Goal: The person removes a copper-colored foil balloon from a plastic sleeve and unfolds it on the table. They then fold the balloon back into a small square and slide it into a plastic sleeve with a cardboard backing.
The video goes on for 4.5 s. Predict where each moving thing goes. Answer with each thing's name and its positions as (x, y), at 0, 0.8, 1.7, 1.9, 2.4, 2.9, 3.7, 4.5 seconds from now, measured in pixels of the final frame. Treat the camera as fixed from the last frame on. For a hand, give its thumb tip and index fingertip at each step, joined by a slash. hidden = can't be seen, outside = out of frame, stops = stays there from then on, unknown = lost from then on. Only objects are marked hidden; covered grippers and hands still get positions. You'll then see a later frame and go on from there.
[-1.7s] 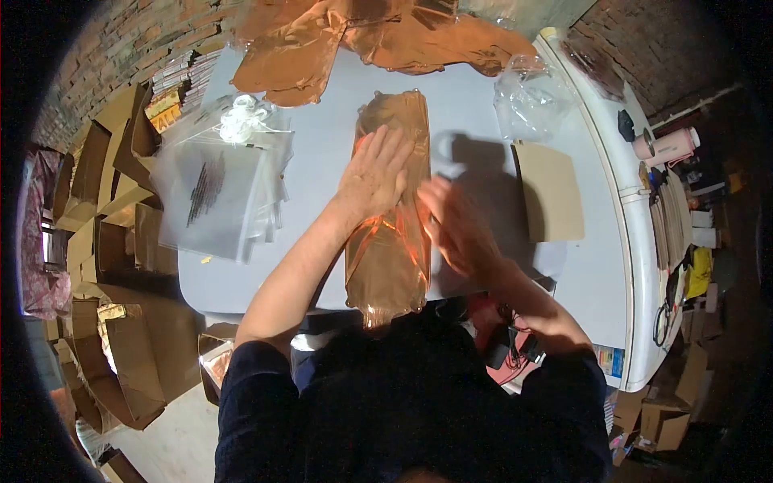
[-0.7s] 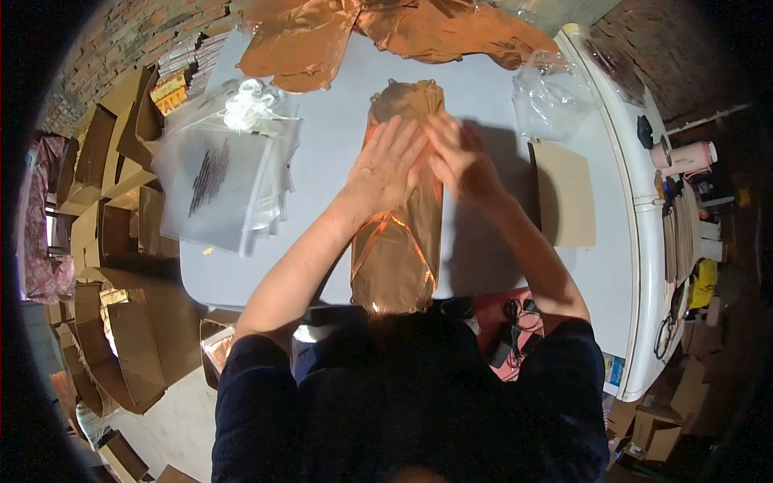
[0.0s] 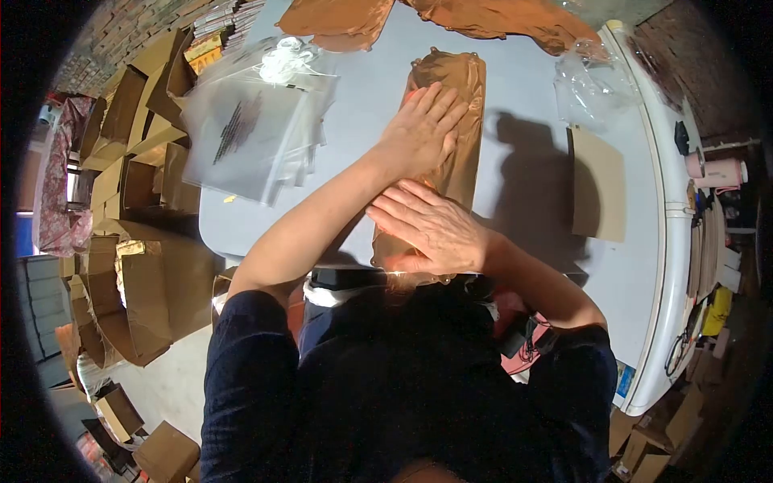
copper foil balloon: (435, 167) (435, 162) (438, 177) (438, 193) (442, 194) (459, 118) (446, 116) (441, 116)
left hand: (450, 132)/(462, 102) (451, 134)/(463, 102) (450, 148)/(461, 112) (451, 168)/(462, 130) (453, 127)/(444, 100) (410, 84)/(440, 97) (406, 169)/(392, 170) (447, 187)/(450, 131)
right hand: (394, 268)/(373, 210) (454, 250)/(459, 240) (463, 210)/(455, 197) (459, 234)/(453, 219) (454, 231)/(445, 206) (467, 133)/(457, 141) (463, 144)/(457, 137) (449, 135)/(445, 132)

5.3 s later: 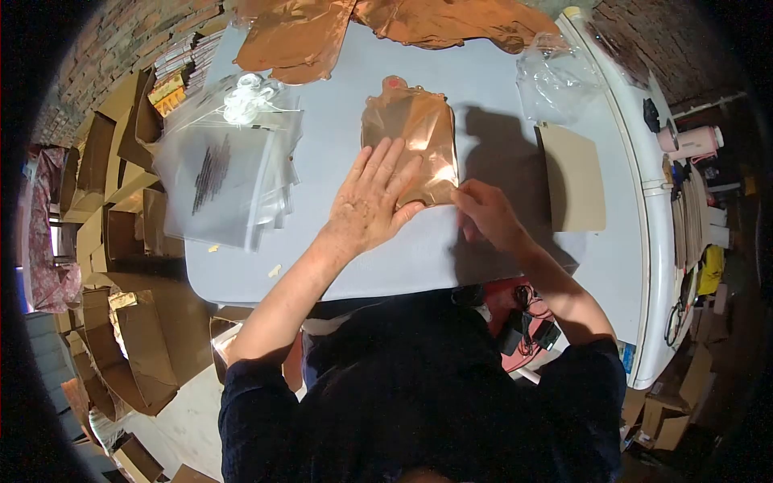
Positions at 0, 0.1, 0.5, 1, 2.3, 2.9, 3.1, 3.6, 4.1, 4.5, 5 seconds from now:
copper foil balloon: (411, 145) (411, 145) (411, 146) (409, 145) (409, 141) (403, 234) (409, 242) stops
right hand: (454, 194)/(453, 205) (453, 190)/(454, 205) (456, 191)/(456, 209) (452, 182)/(458, 194) (421, 109)/(426, 98) (444, 283)/(443, 276) (446, 297)/(443, 293) (435, 300)/(437, 253) (452, 281)/(457, 241) (449, 287)/(447, 253) (426, 297)/(430, 273)

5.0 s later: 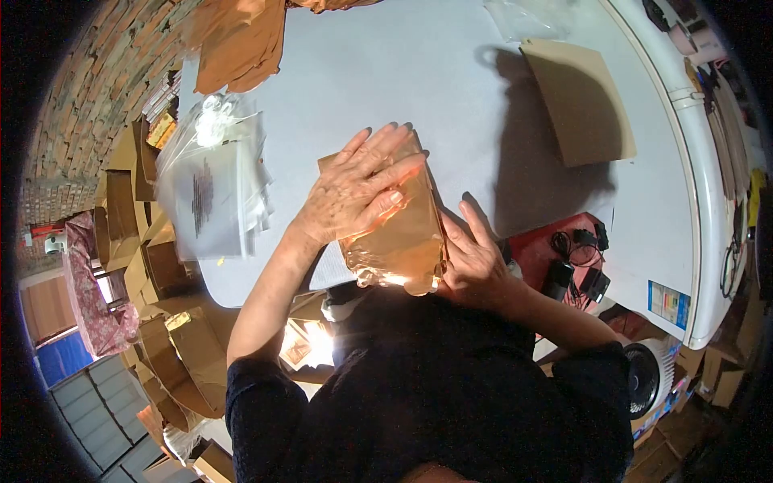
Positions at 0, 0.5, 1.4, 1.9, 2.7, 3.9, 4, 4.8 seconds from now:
left hand: (407, 195)/(420, 159) (404, 196)/(416, 156) (391, 193)/(411, 156) (397, 194)/(413, 163) (406, 201)/(417, 163) (402, 198)/(414, 164) (403, 202)/(417, 163) (316, 178)/(307, 122)
right hand: (423, 270)/(425, 242) (443, 257)/(443, 230) (416, 212)/(403, 217) (420, 231)/(402, 237) (434, 265)/(436, 236) (434, 257)/(421, 248) (435, 253)/(422, 244) (428, 246)/(423, 242)

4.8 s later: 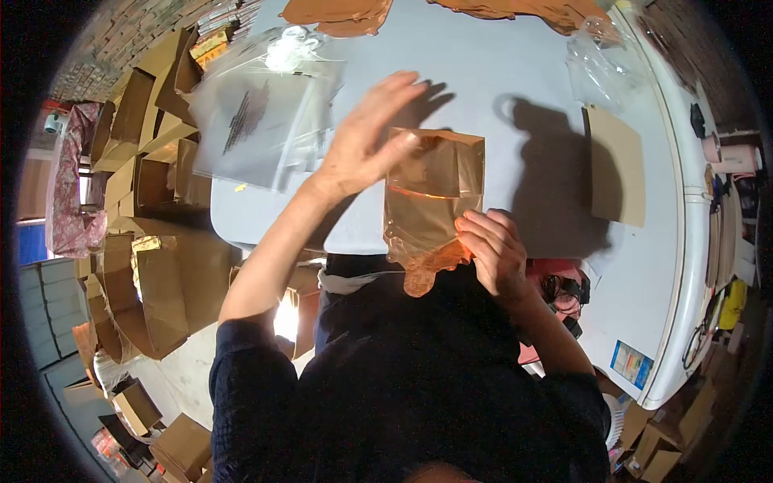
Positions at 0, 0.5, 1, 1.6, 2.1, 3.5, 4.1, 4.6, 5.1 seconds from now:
copper foil balloon: (434, 199) (432, 198) (435, 196) (437, 180) (432, 185) (435, 180) stops
left hand: (418, 136)/(423, 87) (378, 249)/(405, 210) (394, 255)/(405, 229) (397, 218)/(389, 212) (395, 222)/(390, 204) (441, 250)/(455, 187) (447, 245)/(452, 183) unknown
right hand: (465, 241)/(463, 236) (467, 241)/(464, 235) (477, 249)/(470, 236) (481, 216)/(484, 223) (469, 213)/(477, 214) (473, 181)/(457, 159) (493, 213)/(481, 198) (477, 203)/(478, 191) (417, 210)/(438, 151)

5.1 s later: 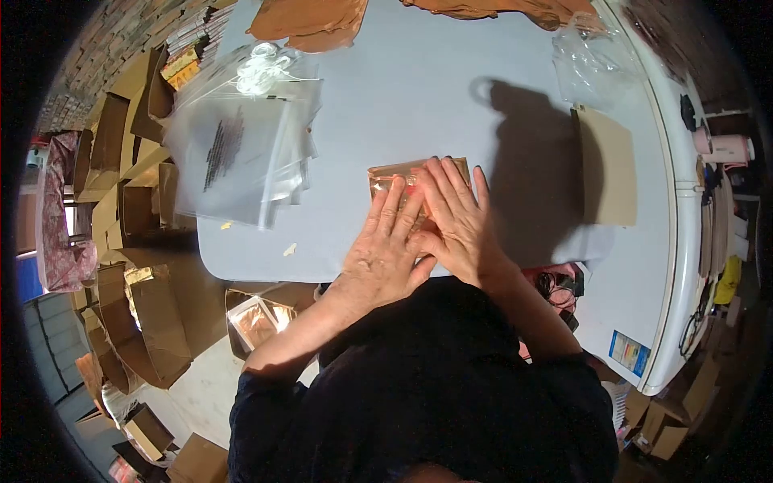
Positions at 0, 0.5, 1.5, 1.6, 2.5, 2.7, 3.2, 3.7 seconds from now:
copper foil balloon: (419, 203) (423, 207) (426, 225) (426, 226) (434, 255) stops
left hand: (433, 258)/(427, 219) (446, 274)/(440, 208) (428, 281)/(444, 232) (428, 280)/(443, 233) (411, 281)/(450, 263) stops
right hand: (409, 236)/(426, 173) (442, 193)/(447, 151) (393, 185)/(413, 173) (385, 185)/(406, 173) (448, 224)/(460, 218) (465, 226)/(470, 224) (569, 133)/(584, 105) (580, 122)/(598, 108)

